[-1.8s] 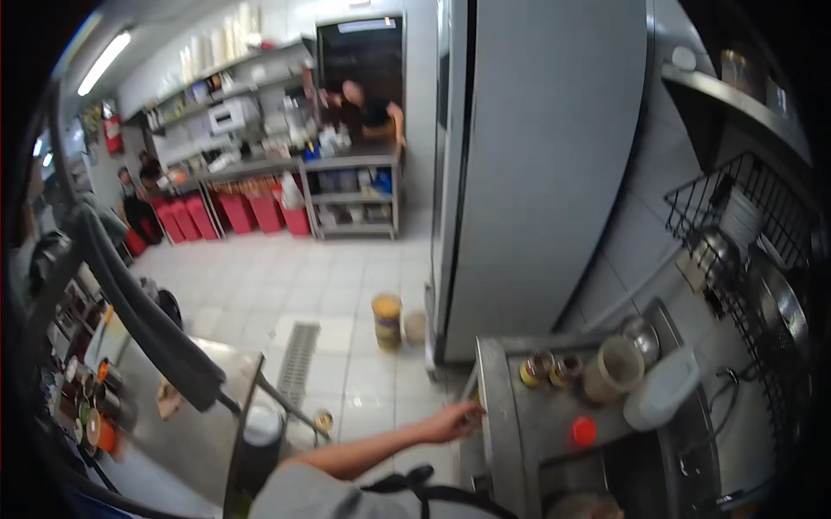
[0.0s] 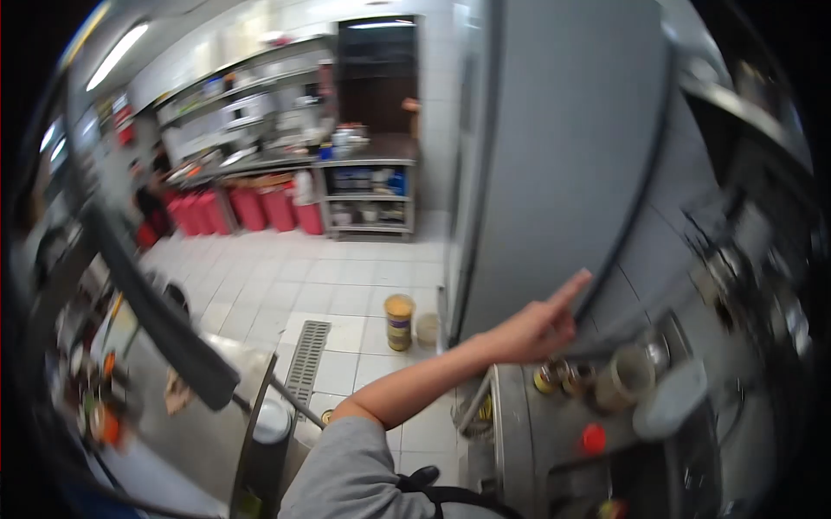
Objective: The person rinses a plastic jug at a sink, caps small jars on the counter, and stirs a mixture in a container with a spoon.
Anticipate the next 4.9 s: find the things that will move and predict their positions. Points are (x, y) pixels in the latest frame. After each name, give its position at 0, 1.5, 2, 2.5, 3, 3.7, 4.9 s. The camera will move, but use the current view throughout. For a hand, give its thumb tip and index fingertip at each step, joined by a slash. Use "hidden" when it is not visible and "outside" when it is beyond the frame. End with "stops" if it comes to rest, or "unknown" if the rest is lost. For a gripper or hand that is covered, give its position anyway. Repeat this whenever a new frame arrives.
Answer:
small glass sauce jar: (612, 510) (648, 436) (649, 428) (650, 421) (652, 412) (643, 383) hidden
red jar lid: hidden (656, 430) (661, 419) (660, 412) (668, 395) (645, 346) hidden
left hand: (568, 334)/(581, 269) (640, 433)/(667, 438) (653, 433)/(668, 420) (651, 418)/(674, 415) (676, 404)/(656, 384) (635, 358)/(647, 338) outside
right hand: (624, 509)/(619, 505) (635, 436)/(661, 426) (632, 424)/(658, 417) (634, 418)/(660, 411) (636, 413)/(661, 409) (657, 383)/(660, 378) unknown

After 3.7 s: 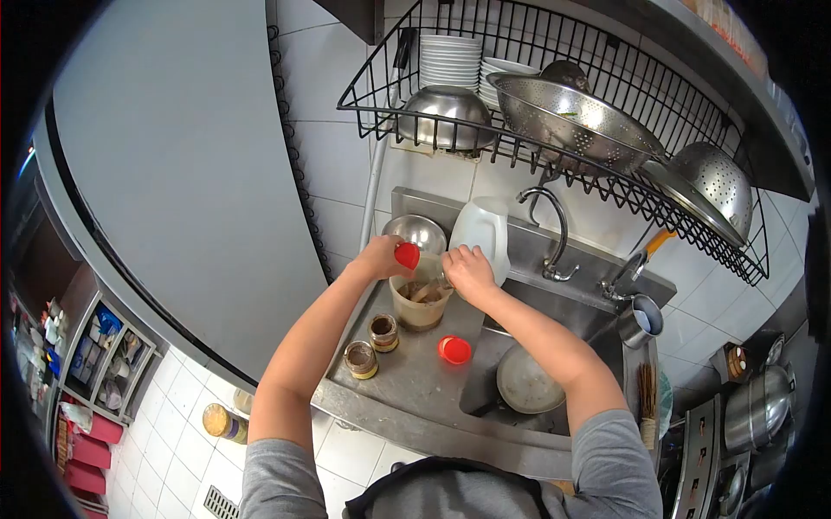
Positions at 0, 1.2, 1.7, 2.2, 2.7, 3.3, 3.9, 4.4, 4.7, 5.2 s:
small glass sauce jar: (441, 282) (681, 411) hidden hidden hidden hidden hidden hidden hidden hidden
red jar lid: (408, 256) (686, 407) hidden hidden hidden hidden hidden hidden hidden hidden
small glass jar with yellow label: (361, 361) (361, 361) (361, 361) (361, 361) (361, 361) (363, 367) (376, 372) (469, 365) (513, 357) (542, 358)
red jar lid: (454, 349) (454, 349) (454, 349) (450, 351) (404, 345) (359, 354) (372, 362) (461, 355) (495, 344) (529, 347)
left hand: (410, 277)/(403, 246) (636, 388)/(631, 363) (523, 375)/(508, 350) (351, 362)/(332, 336) (333, 354)/(323, 329) (362, 368)/(358, 344) (372, 377)/(366, 353) (483, 359)/(488, 350) (500, 350)/(500, 327) (551, 359)/(542, 326)
right hand: (455, 268)/(452, 261) (674, 413)/(692, 404) (705, 358)/(712, 351) (458, 368)/(452, 335) (388, 365)/(399, 333) (369, 384)/(378, 355) (366, 386)/(371, 353) (461, 378)/(470, 345) (506, 371)/(520, 338) (538, 370)/(549, 339)

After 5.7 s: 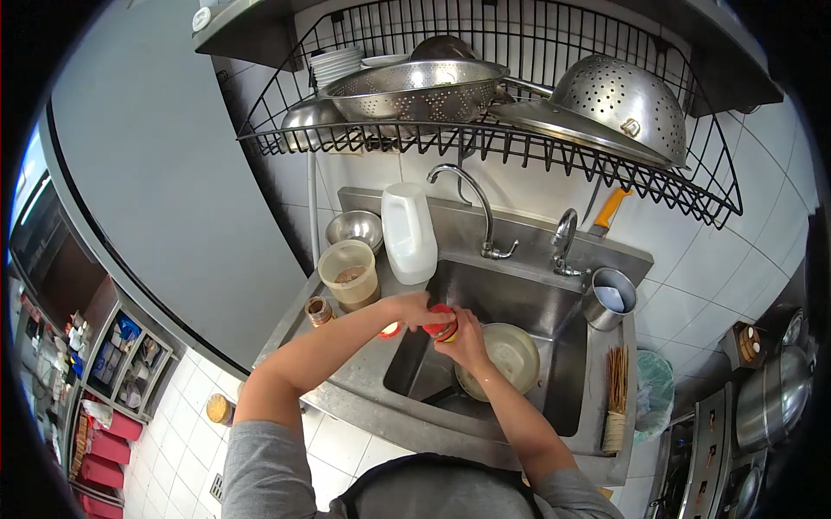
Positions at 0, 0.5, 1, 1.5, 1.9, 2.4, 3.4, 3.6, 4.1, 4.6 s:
small glass jar with yellow label: (444, 330) (438, 330) (469, 330) (491, 344) (482, 348) (486, 330) (507, 342) (506, 340) (503, 339) (507, 329)
red jar lid: (440, 318) (435, 310) (473, 313) (497, 330) (486, 330) (492, 316) (521, 334) (519, 332) (516, 332) (519, 322)
left hand: (444, 330)/(436, 308) (450, 310)/(427, 308) (445, 321)/(439, 295) (406, 338)/(396, 310) (393, 339)/(385, 311) (363, 350)/(354, 323) (369, 354)/(362, 324) (364, 356)/(357, 327) (355, 363)/(347, 335) (353, 367)/(347, 340)
right hand: (440, 340)/(451, 309) (431, 338)/(443, 304) (475, 319)/(474, 311) (493, 333)/(493, 334) (483, 336)/(482, 335) (477, 329)/(500, 311) (513, 329)/(512, 330) (505, 330)/(504, 331) (517, 325)/(513, 326) (513, 315)/(507, 318)

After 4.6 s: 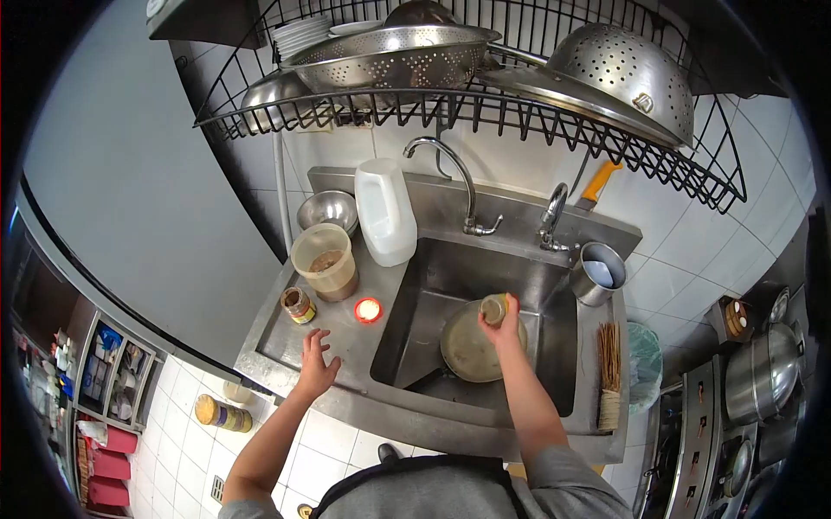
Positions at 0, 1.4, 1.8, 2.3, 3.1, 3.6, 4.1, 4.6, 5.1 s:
small glass jar with yellow label: (495, 309) (489, 316) (439, 319) (433, 325) (477, 305) (462, 306) (480, 299) (447, 318) (471, 292)
red jar lid: (508, 301) (503, 307) (439, 300) (432, 303) (492, 297) (469, 289) (493, 288) (451, 298) (481, 280)
left hand: (337, 362)/(328, 334) (344, 367)/(336, 338) (426, 318)/(426, 311) (422, 310)/(447, 316) (376, 321)/(391, 328) (391, 321)/(403, 327) (406, 315)/(416, 319) (439, 304)/(440, 306) (424, 286)/(439, 306)
right hand: (501, 295)/(494, 298) (491, 301)/(487, 302) (425, 324)/(448, 293) (429, 345)/(434, 293) (467, 322)/(484, 296) (451, 321)/(477, 282) (464, 313)/(492, 284) (444, 335)/(454, 289) (460, 305)/(484, 274)

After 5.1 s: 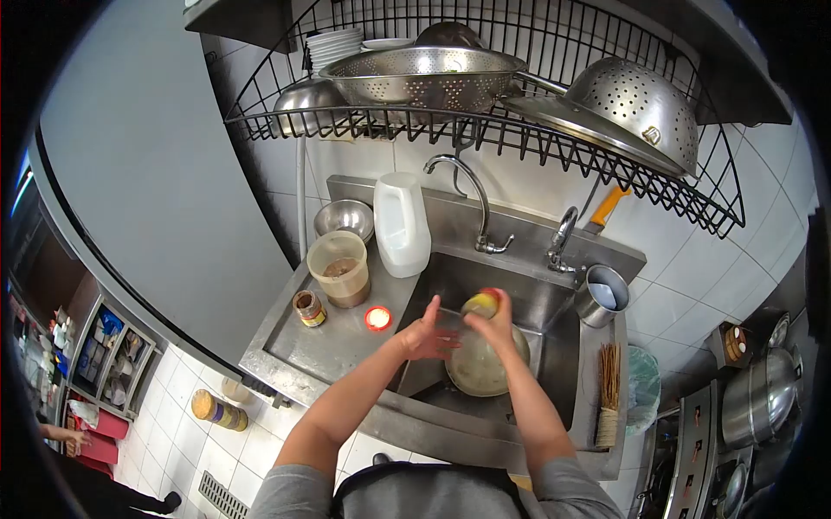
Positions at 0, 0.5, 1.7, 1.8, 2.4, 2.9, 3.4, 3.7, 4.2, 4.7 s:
small glass jar with yellow label: (480, 306) (470, 315) (387, 262) (381, 260) (368, 254) (360, 248) (351, 242) (377, 251) (602, 340) (643, 395)
red jar lid: (491, 296) (478, 299) (379, 249) (377, 248) (363, 239) (337, 222) (324, 228) (355, 233) (604, 324) (647, 389)
left hand: (437, 297)/(449, 318) (441, 299)/(453, 319) (398, 232)/(363, 251) (384, 247)/(369, 234) (362, 260)/(375, 233) (353, 201)/(329, 227) (340, 227)/(322, 227) (357, 258)/(367, 230) (557, 343)/(558, 282) (558, 389)/(549, 366)
right hand: (469, 318)/(493, 290) (460, 333)/(484, 289) (377, 277)/(394, 247) (370, 276)/(386, 245) (360, 267)/(373, 236) (371, 258)/(377, 238) (357, 246)/(354, 238) (375, 278)/(387, 237) (587, 352)/(616, 315) (640, 398)/(658, 383)

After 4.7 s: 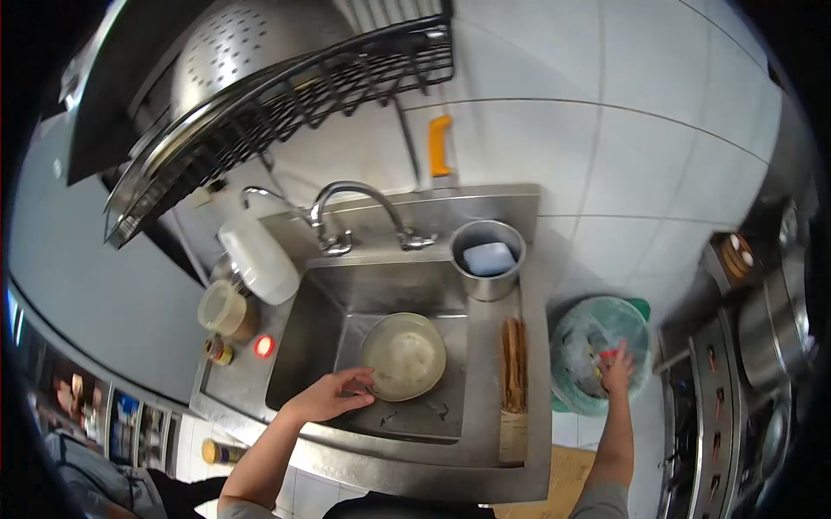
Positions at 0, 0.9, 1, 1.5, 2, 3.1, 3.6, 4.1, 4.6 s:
chrome faucet handle: (421, 241) (421, 241) (421, 241) (421, 241) (421, 241) (421, 241) (416, 248) (443, 244) (429, 236)
left hand: (370, 402)/(372, 373) (221, 394)/(209, 381) (215, 395)/(201, 386) (250, 399)/(240, 375) (285, 389)/(270, 362) (393, 258)/(401, 270) (357, 363)/(363, 346) (289, 398)/(295, 390) (252, 411)/(244, 397)
right hand: (602, 369)/(626, 344) (412, 308)/(422, 300) (394, 296)/(401, 293) (344, 285)/(348, 289) (352, 276)/(356, 275) (366, 284)/(377, 269) (446, 249)/(442, 245) (446, 245)/(459, 240) (398, 268)/(405, 253)

